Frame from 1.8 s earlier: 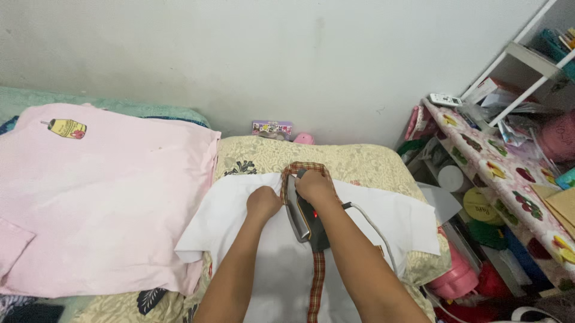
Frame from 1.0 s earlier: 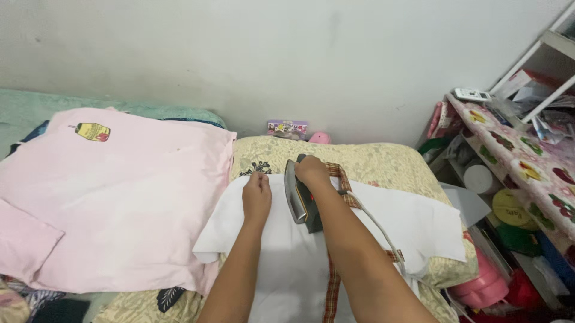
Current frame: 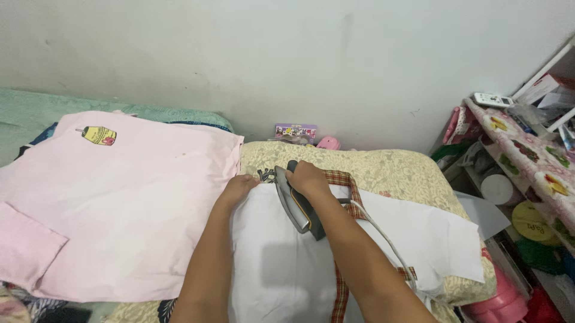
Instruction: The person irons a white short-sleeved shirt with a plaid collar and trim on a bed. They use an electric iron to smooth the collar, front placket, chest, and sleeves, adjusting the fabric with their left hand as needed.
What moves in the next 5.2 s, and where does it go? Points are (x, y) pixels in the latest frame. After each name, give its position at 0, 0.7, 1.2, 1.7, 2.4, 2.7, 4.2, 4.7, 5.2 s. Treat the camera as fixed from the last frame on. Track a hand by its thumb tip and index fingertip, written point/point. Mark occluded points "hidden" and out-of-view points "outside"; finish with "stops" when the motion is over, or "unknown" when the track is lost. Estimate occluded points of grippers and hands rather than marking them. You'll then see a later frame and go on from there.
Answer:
electric iron: (299, 203) (291, 210) (284, 200) (285, 240) (286, 227) (288, 247) (295, 242) (307, 226) (299, 207)
white shirt with plaid trim: (332, 262) (336, 262) (332, 262) (333, 269) (333, 270) (333, 274) (330, 274) (328, 279) (322, 271)
left hand: (258, 181)/(256, 185) (238, 182)/(230, 193) (220, 190)/(200, 199) (202, 184)/(177, 191) (180, 213)/(183, 208) (171, 202)/(171, 199) (173, 207)/(172, 203) (176, 207)/(177, 203) (177, 209)/(177, 205)
right hand: (287, 173)/(301, 173) (279, 205)/(289, 191) (271, 194)/(278, 183) (272, 244)/(277, 229) (272, 226)/(280, 209) (274, 247)/(284, 230) (283, 206)/(299, 207) (302, 189)/(320, 190) (294, 172)/(307, 175)

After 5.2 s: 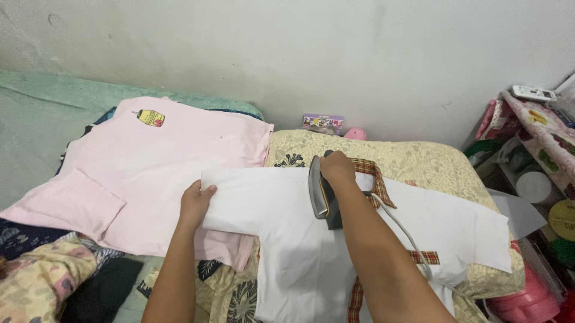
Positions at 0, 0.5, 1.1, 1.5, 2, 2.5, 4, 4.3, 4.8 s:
electric iron: (324, 192) (321, 213) (311, 240) (312, 230) (327, 230) (440, 231) (419, 231) (400, 224) (405, 227)
white shirt with plaid trim: (345, 249) (350, 257) (357, 258) (355, 257) (360, 259) (358, 249) stops
left hand: (214, 187)/(214, 184) (227, 205)/(213, 208) (265, 251)/(255, 254) (262, 256)/(252, 259) (237, 219)/(237, 221) (320, 206)/(315, 197) (331, 202)/(330, 187) (325, 194)/(329, 183) (326, 204)/(322, 186)
right hand: (320, 158)/(333, 162) (313, 181)/(325, 182) (294, 237)/(304, 219) (293, 229)/(302, 209) (313, 222)/(318, 206) (424, 225)/(437, 216) (401, 231)/(412, 219) (382, 222)/(386, 211) (390, 228)/(395, 215)

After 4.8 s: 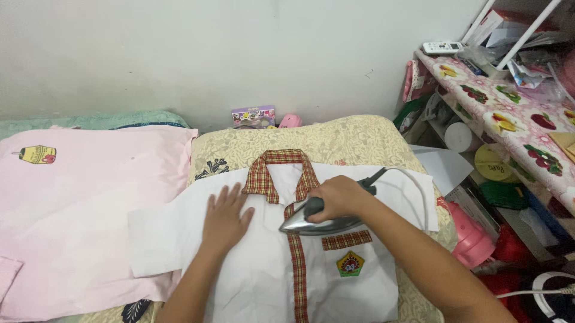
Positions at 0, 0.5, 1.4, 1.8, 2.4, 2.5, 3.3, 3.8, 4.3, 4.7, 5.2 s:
electric iron: (328, 216) (324, 217) (339, 211) (352, 202) (357, 181) (358, 177) (353, 161) (349, 151) (299, 142) (284, 147) (286, 153)
left hand: (251, 209)/(244, 191) (226, 208)/(221, 190) (221, 206)/(218, 187) (238, 198)/(214, 185) (238, 196)/(215, 181) (238, 196)/(216, 181) (238, 197)/(217, 180) (238, 197)/(222, 180) (242, 190)/(239, 189) (244, 190)/(240, 189) (246, 193)/(238, 190)
right hand: (312, 222)/(319, 206) (307, 222)/(314, 204) (321, 217)/(327, 199) (327, 199)/(343, 189) (329, 177)/(346, 167) (330, 175)/(345, 165) (332, 159)/(346, 151) (327, 142)/(343, 138) (288, 142)/(301, 137) (286, 164)/(291, 153) (265, 150)/(277, 157)

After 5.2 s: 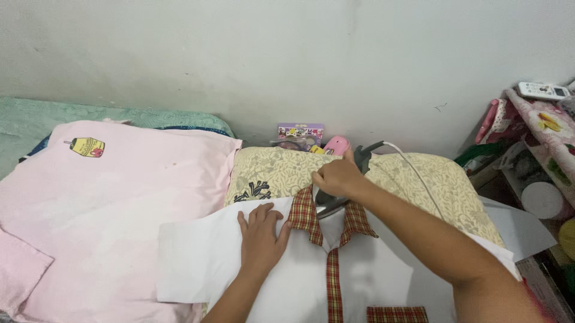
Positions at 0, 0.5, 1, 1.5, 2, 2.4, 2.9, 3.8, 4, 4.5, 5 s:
electric iron: (338, 184) (327, 207) (326, 206) (326, 202) (329, 212) (331, 197) (332, 209) (415, 184) (439, 192) (452, 205) (492, 231)
left hand: (289, 225)/(280, 219) (287, 227)/(281, 227) (286, 226)/(281, 228) (287, 228)/(282, 230) (289, 228)/(282, 229) (289, 228)/(282, 228) (289, 228)/(282, 230) (288, 228)/(282, 227) (288, 227)/(282, 227) (285, 227)/(279, 227) (263, 213)/(259, 200)
right hand: (316, 176)/(327, 185) (331, 209)/(337, 209) (327, 199)/(330, 201) (327, 196)/(333, 196) (328, 212)/(330, 212) (326, 190)/(332, 191) (327, 209)/(331, 208) (389, 151)/(399, 159) (421, 160)/(425, 168) (435, 159)/(438, 167) (416, 232)/(406, 217)

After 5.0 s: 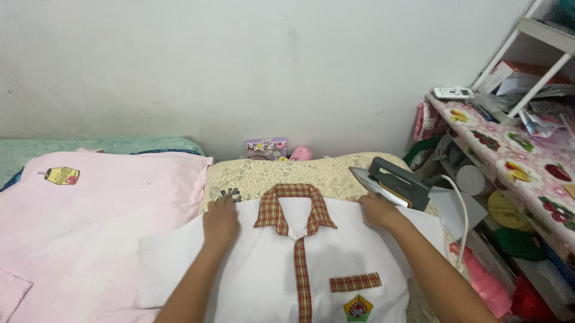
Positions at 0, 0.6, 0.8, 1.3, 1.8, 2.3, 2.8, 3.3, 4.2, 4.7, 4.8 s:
white shirt with plaid trim: (301, 267) (302, 267) (302, 251) (305, 204) (302, 227) (302, 238) (305, 241) (306, 245) stops
left hand: (235, 214)/(230, 203) (210, 208)/(206, 207) (203, 182)/(198, 180) (211, 138)/(210, 139) (236, 180)/(225, 164) (213, 226)/(202, 214) (213, 244)/(210, 254) (202, 250)/(197, 257) (190, 262)/(195, 264) (194, 272)/(190, 272) (195, 276)/(186, 270)
right hand: (369, 212)/(361, 202) (381, 187)/(384, 190) (393, 166)/(397, 169) (392, 122)/(399, 123) (352, 166)/(349, 144) (379, 209)/(381, 199) (382, 227)/(383, 224) (393, 231)/(407, 239) (409, 235)/(414, 247) (402, 248)/(415, 254) (403, 251)/(416, 253)

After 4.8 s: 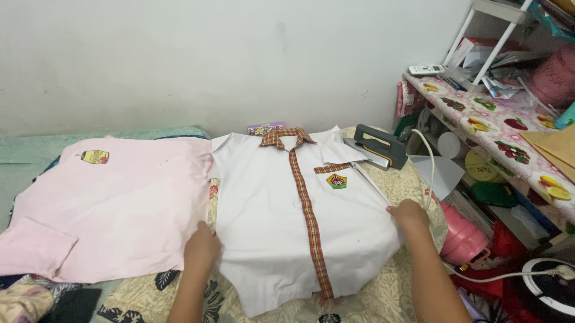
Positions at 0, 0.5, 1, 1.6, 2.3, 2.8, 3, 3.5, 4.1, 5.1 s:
electric iron: (377, 148) (377, 148) (376, 142) (399, 146) (432, 157) (403, 164) (376, 165) (340, 166) (333, 172) (321, 158)
white shirt with plaid trim: (308, 212) (307, 208) (307, 208) (301, 206) (299, 202) (306, 197) stops
left hand: (213, 235)/(205, 232) (288, 200)/(281, 186) (323, 178)/(318, 169) (347, 158)/(327, 158) (365, 129)/(366, 138) (330, 141)/(331, 143) (308, 166)/(304, 160) (296, 182)/(289, 169) (254, 181)/(248, 167) (253, 181)/(247, 167)
right hand: (388, 209)/(400, 212) (385, 162)/(381, 156) (377, 144)/(371, 130) (400, 147)/(407, 139) (426, 165)/(432, 158) (388, 164)/(399, 160) (360, 164)/(374, 164) (322, 171)/(335, 168) (320, 182)/(329, 177) (308, 164)/(319, 157)

